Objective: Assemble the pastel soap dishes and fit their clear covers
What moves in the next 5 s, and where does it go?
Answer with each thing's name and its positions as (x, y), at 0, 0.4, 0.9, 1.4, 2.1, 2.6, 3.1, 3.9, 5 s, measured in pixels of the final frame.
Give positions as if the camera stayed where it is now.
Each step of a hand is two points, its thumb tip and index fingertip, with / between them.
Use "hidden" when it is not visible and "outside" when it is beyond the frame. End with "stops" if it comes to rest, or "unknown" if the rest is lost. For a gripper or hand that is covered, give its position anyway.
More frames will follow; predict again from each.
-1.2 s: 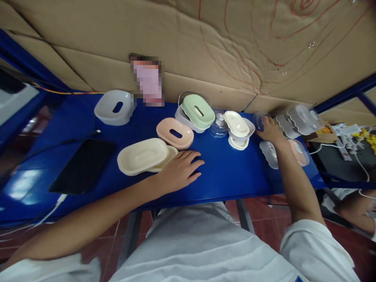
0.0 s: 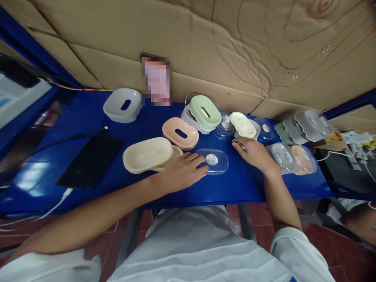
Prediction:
clear oval cover: (211, 161) (211, 161) (209, 155) (211, 154) (203, 146) stops
clear oval cover: (264, 129) (264, 129) (264, 129) (264, 129) (264, 129) (261, 127) (245, 144) (217, 176) (221, 180)
grey slotted soap dish: (254, 128) (254, 128) (254, 128) (244, 143) (222, 182) (215, 174) (217, 177) (216, 180) (220, 183)
cream oval base tray: (240, 143) (246, 143) (238, 153) (238, 161) (220, 181) (214, 174) (217, 177) hidden hidden
left hand: (204, 172)/(205, 169) (204, 174)/(208, 165) (199, 165)/(205, 162) (197, 163)/(206, 159) (209, 190)/(218, 181) (205, 189)/(208, 180) (206, 188)/(216, 168) (209, 193)/(219, 164) (211, 198)/(215, 177)
right hand: (233, 146)/(231, 143) (242, 145)/(244, 144) (245, 147)/(243, 147) (248, 153)/(246, 148) (232, 196)/(227, 189) (249, 132)/(259, 123) (240, 152)/(246, 139) (217, 193)/(210, 178) (223, 199)/(221, 183)

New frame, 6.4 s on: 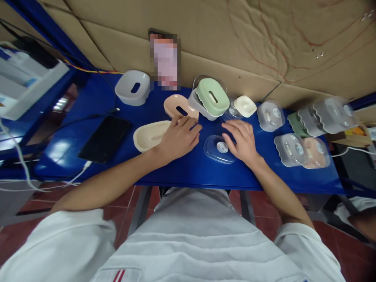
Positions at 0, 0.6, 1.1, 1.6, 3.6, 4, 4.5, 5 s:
clear oval cover: (220, 149) (217, 149) (234, 144) (234, 144) (237, 141) (208, 142) (208, 142) (218, 139)
cream oval base tray: (152, 136) (152, 136) (173, 131) (166, 108) (163, 131) stops
cream oval base tray: (178, 143) (178, 143) (178, 143) (172, 142) (205, 143) hidden hidden hidden
peach slotted soap dish: (181, 109) (193, 115) (193, 114) (193, 114) (205, 142) (205, 145) (206, 145) (217, 143)
left hand: (198, 133)/(201, 129) (189, 130)/(196, 120) (186, 142)/(190, 120) (182, 123)/(176, 91) (195, 154)/(207, 144) (204, 159)/(211, 127) (203, 159)/(211, 127) (203, 155)/(210, 127)
right hand: (222, 134)/(219, 125) (209, 144)/(205, 136) (203, 152)/(196, 142) (196, 156)/(185, 145) (233, 153)/(234, 126) (212, 157)/(203, 139) (210, 155)/(199, 141) (223, 156)/(218, 134)

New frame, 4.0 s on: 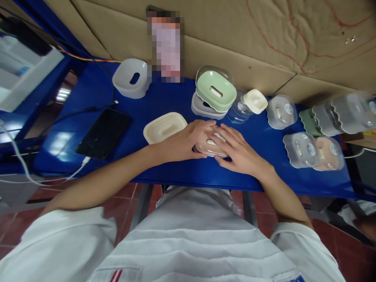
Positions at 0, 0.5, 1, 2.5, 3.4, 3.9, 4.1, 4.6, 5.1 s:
clear oval cover: (213, 141) (213, 141) (223, 138) (303, 102) stops
cream oval base tray: (255, 101) (255, 101) (255, 101) (260, 113) (270, 133) stops
cream oval base tray: (165, 128) (165, 128) (165, 128) (195, 136) (215, 141) (213, 138) (214, 150) (215, 142) (216, 135)
peach slotted soap dish: (209, 144) (210, 144) (222, 142) (300, 106) stops
green slotted soap dish: (216, 91) (216, 91) (216, 91) (216, 91) (219, 90) (230, 117) (215, 136) stops
clear oval cover: (240, 108) (240, 108) (240, 108) (240, 108) (240, 108) (240, 108) (240, 108) (240, 108) (250, 113)
left hand: (208, 159)/(217, 124) (207, 159)/(216, 124) (207, 154)/(216, 125) (199, 144)/(204, 134) (205, 149)/(210, 138) (207, 151)/(212, 133) (205, 149)/(210, 139) (204, 145)/(213, 140) (206, 145)/(208, 142)
right hand: (217, 157)/(207, 137) (214, 154)/(203, 138) (229, 156)/(224, 132) (254, 121)/(254, 112) (220, 113)/(221, 96) (232, 141)/(231, 131) (221, 154)/(219, 147) (217, 152)/(213, 137) (237, 123)/(251, 105)

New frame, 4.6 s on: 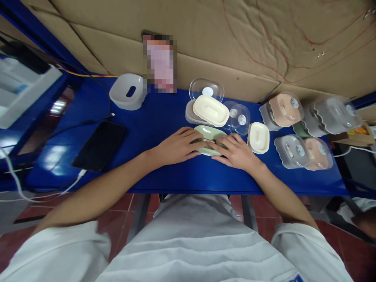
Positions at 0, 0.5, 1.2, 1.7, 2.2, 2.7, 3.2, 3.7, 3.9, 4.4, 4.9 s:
green slotted soap dish: (209, 141) (210, 142) (209, 144) (207, 144) (208, 145) (239, 132) (258, 118) (252, 111) stops
cream oval base tray: (211, 110) (211, 110) (211, 110) (211, 110) (211, 110) (211, 110) (211, 110) (211, 110) (211, 110) (217, 116) (206, 149)
grey slotted soap dish: (194, 114) (194, 114) (194, 114) (194, 114) (194, 114) (194, 114) (194, 114) (194, 114) (195, 115) (198, 123) (196, 110)
clear oval cover: (240, 120) (241, 119) (211, 139) (208, 141) (209, 142) (243, 127) (260, 114) (254, 108) stops
left hand: (199, 151)/(208, 146) (201, 151)/(203, 149) (202, 153)/(203, 121) (202, 153)/(207, 128) (202, 155)/(207, 130) (204, 159)/(210, 127) (203, 156)/(212, 140) (201, 147)/(208, 137) (195, 135)/(200, 117) (191, 132)/(194, 127) (189, 123)/(191, 119)
right hand: (213, 158)/(207, 143) (230, 128)/(241, 112) (221, 158)/(214, 139) (213, 161)/(206, 142) (213, 160)/(206, 141) (241, 144)/(242, 120) (255, 117)/(263, 110) (244, 116)/(258, 108) (245, 116)/(256, 109) (224, 135)/(220, 129) (213, 162)/(213, 162)

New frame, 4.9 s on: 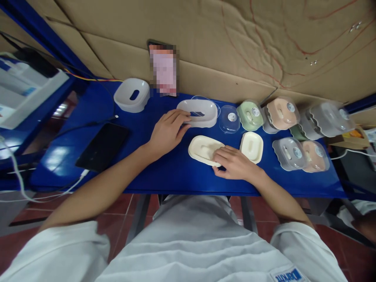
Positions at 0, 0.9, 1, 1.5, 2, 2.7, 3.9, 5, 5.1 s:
cream oval base tray: (251, 147) (251, 147) (251, 147) (251, 147) (251, 147) (251, 147) (252, 153) (219, 137) (215, 142)
cream oval base tray: (206, 150) (205, 144) (205, 143) (203, 144) (201, 145) hidden hidden hidden hidden
grey slotted soap dish: (197, 114) (205, 143) (205, 142) (204, 143) (201, 145) (202, 145) (258, 113) stops
clear oval cover: (229, 119) (229, 119) (229, 119) (230, 118) (226, 128) (203, 141) (261, 109) stops
clear oval cover: (206, 103) (206, 103) (206, 103) (206, 103) (206, 103) (206, 103) (195, 119) (178, 125) (178, 125)
grey slotted soap dish: (132, 95) (132, 95) (132, 95) (132, 95) (132, 95) (132, 95) (132, 95) (169, 104) (185, 113)
left hand: (190, 126)/(192, 122) (197, 154)/(198, 152) (196, 154)/(197, 151) (194, 155)/(194, 151) (193, 158)/(200, 121) (199, 159)/(206, 127) (191, 131)/(193, 130) (170, 118)/(167, 112) (182, 128)/(183, 122)
right hand: (213, 163)/(213, 163) (225, 144)/(227, 136) (236, 138)/(246, 135) (225, 137)/(227, 123) (222, 138)/(228, 122) (205, 159)/(199, 142) (240, 146)/(248, 145) (221, 150)/(216, 145) (218, 152)/(213, 142)

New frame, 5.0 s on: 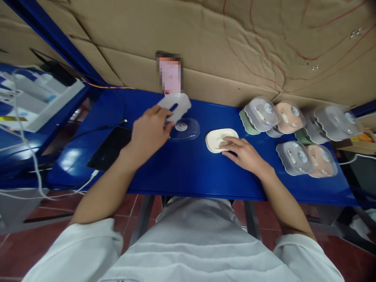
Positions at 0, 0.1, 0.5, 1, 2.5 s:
cream oval base tray: (222, 140) (217, 144) (216, 153) (214, 144) hidden
clear oval cover: (184, 129) (184, 129) (184, 129) (184, 129) (210, 137)
grey slotted soap dish: (173, 108) (189, 117) (216, 140) (214, 142) (210, 142)
left hand: (174, 121)/(172, 116) (185, 131)/(186, 126) (206, 153)/(212, 147) (206, 156)/(210, 149) (204, 150)/(210, 135)
right hand: (223, 152)/(219, 147) (220, 154)/(215, 145) (226, 150)/(219, 143) (222, 155)/(215, 147) (217, 153)/(216, 132)

